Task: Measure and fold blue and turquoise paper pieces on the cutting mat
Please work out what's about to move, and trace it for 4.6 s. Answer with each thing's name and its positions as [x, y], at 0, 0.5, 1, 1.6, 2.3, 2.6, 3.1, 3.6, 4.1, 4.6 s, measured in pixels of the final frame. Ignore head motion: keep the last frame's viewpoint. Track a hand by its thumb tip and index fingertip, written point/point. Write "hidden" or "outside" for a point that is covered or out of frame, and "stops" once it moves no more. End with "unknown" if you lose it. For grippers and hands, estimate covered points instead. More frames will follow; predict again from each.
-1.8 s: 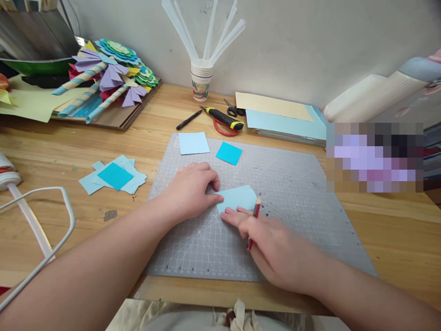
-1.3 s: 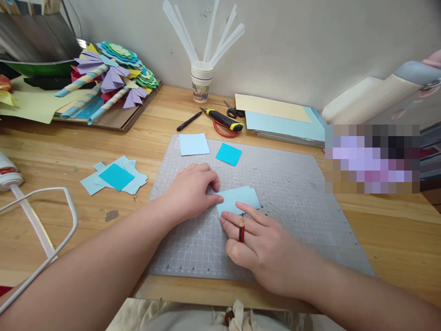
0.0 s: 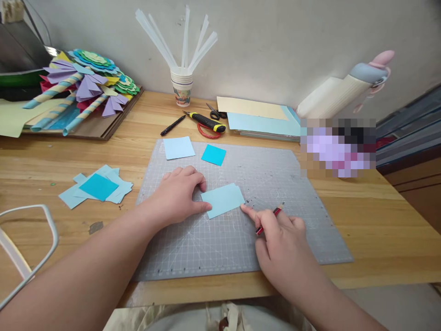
red and black pencil: [268, 222] [255, 215] [259, 216] [247, 171] [272, 173] [272, 175] [267, 174] [266, 175] [253, 182] [253, 185]
light blue folding paper: [223, 200] [221, 200] [221, 200] [224, 202] [231, 187] [230, 186] [228, 183] [230, 187] [225, 198] [230, 217]
left hand: [210, 205]/[202, 193] [210, 205]/[202, 193] [210, 204]/[204, 194] [210, 199]/[209, 195] [223, 175]/[211, 184] [220, 177]/[207, 188] [218, 174]/[207, 183] [221, 178]/[209, 188] [226, 181]/[216, 182] [229, 184]/[221, 198]
right hand: [266, 237]/[245, 216] [249, 230]/[232, 214] [252, 228]/[236, 209] [236, 192]/[241, 185] [255, 175]/[268, 175] [250, 179]/[265, 178] [248, 179]/[262, 179] [252, 174]/[266, 177] [237, 192]/[246, 189] [239, 195]/[248, 206]

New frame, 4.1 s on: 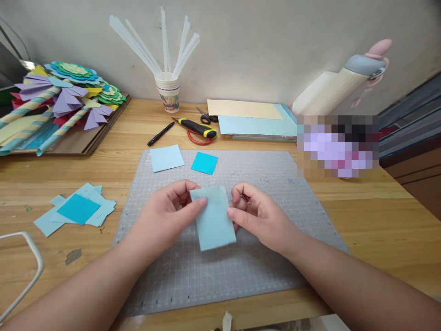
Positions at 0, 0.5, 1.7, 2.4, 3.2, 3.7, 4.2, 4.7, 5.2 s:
red and black pencil: [244, 197] [243, 200] [276, 179] [243, 204] [257, 194] [266, 193] [264, 198] [235, 204] [243, 203]
light blue folding paper: [214, 217] [218, 240] [239, 214] [209, 219] [209, 202] [216, 201] [213, 203] [213, 214] [209, 205]
left hand: [212, 199]/[203, 199] [216, 203]/[209, 217] [199, 213]/[195, 219] [212, 220]/[215, 224] [203, 192]/[199, 190] [208, 196]/[210, 200] [191, 201]/[201, 201] [188, 230]/[201, 230] [196, 213]/[183, 223]
right hand: [226, 210]/[237, 204] [228, 213]/[239, 225] [265, 188]/[269, 200] [228, 220]/[221, 222] [232, 203]/[252, 200] [242, 198]/[258, 199] [232, 216]/[248, 221] [239, 230]/[227, 229] [231, 212]/[237, 207]

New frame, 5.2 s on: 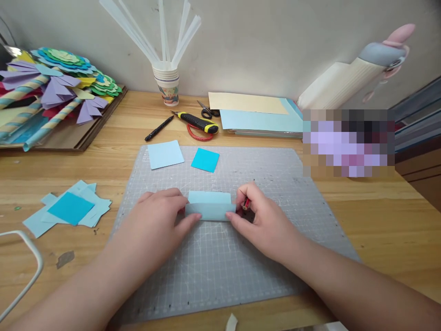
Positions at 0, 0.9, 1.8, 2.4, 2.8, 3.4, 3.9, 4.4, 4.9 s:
red and black pencil: [246, 204] [245, 221] [247, 227] [257, 191] [248, 195] [245, 188] [250, 186] [245, 195] [247, 206]
light blue folding paper: [209, 206] [213, 205] [209, 206] [224, 228] [217, 221] [220, 222] [218, 209] [219, 207] [225, 210]
left hand: [196, 214]/[182, 224] [202, 224]/[214, 227] [184, 208]/[187, 211] [192, 219]/[207, 235] [191, 207]/[208, 210] [202, 216]/[213, 200] [203, 208]/[209, 194] [192, 213]/[206, 193] [193, 213]/[205, 192]
right hand: [233, 213]/[240, 208] [238, 234]/[229, 234] [249, 247]/[236, 234] [239, 201]/[254, 196] [235, 201]/[247, 203] [241, 200]/[243, 199] [237, 193]/[248, 194] [238, 201]/[242, 202] [239, 213]/[245, 212]

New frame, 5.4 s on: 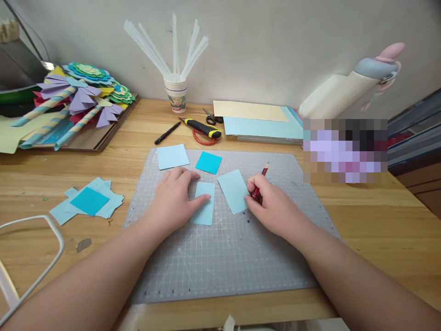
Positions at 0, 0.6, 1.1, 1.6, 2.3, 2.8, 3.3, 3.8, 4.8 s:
red and black pencil: [259, 185] [260, 181] [246, 198] [259, 189] [244, 207] [241, 209] [240, 205] [241, 203] [243, 202]
light blue folding paper: [234, 191] [232, 188] [215, 220] [213, 231] [215, 218] [215, 213] stops
light blue paper half: [204, 203] [204, 195] [111, 197] stops
left hand: [205, 194]/[199, 179] [211, 203]/[205, 198] [179, 192]/[165, 177] [209, 246]/[210, 253] [215, 218]/[208, 216] [216, 234]/[221, 238] [217, 232]/[221, 233] [217, 231]/[220, 230] [214, 230]/[221, 236]
right hand: [250, 199]/[254, 197] [245, 195]/[252, 189] [234, 222]/[245, 213] [243, 196]/[255, 193] [248, 222]/[246, 229] [245, 223]/[229, 230] [243, 219]/[232, 226] [245, 217]/[231, 223] [247, 216]/[232, 223]

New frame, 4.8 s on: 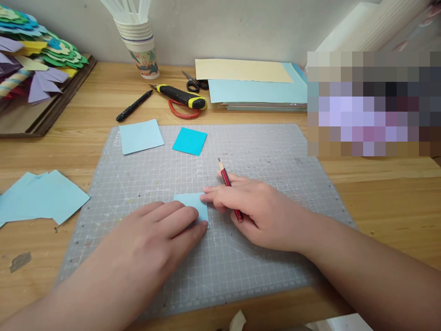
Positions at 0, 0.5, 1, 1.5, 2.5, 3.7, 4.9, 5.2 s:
red and black pencil: [231, 190] [232, 197] [228, 197] [222, 194] [219, 191] [238, 194] [237, 198] [270, 174]
light blue folding paper: [194, 206] [192, 203] [192, 204] [189, 214] [196, 222] [212, 232] [210, 236] [230, 220]
left hand: [187, 235]/[203, 235] [185, 231]/[204, 234] [196, 246]/[206, 240] [158, 265]/[165, 273] [181, 229]/[194, 217] [206, 225]/[209, 237] [195, 224]/[198, 235] [178, 203]/[177, 212]
right hand: [237, 209]/[216, 219] [238, 210]/[221, 226] [237, 211]/[222, 226] [238, 213]/[223, 227] [214, 221]/[206, 221] [227, 218]/[223, 228] [221, 223]/[230, 242] [245, 200]/[255, 220]

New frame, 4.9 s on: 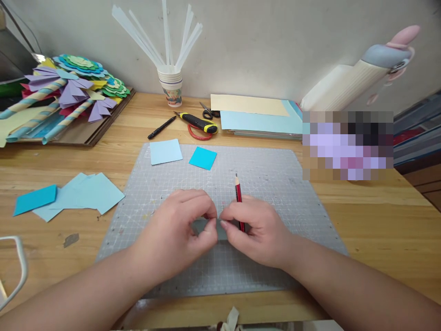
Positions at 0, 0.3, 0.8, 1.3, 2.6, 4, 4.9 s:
red and black pencil: [240, 203] [264, 187] [258, 188] [268, 185] [269, 185] [243, 200] [252, 194]
light blue folding paper: [219, 229] [234, 217] [224, 191] [221, 201] [215, 215] [215, 212] [215, 216]
left hand: [208, 219]/[210, 227] [197, 203]/[196, 209] [213, 202]/[201, 210] [214, 209]/[212, 186] [220, 206]/[214, 201] [212, 196]/[210, 199] [221, 215]/[213, 218]
right hand: [227, 221]/[234, 235] [246, 204]/[252, 218] [235, 198]/[251, 194] [239, 195]/[261, 191] [231, 207]/[247, 206] [228, 199]/[225, 197] [228, 212]/[226, 216]

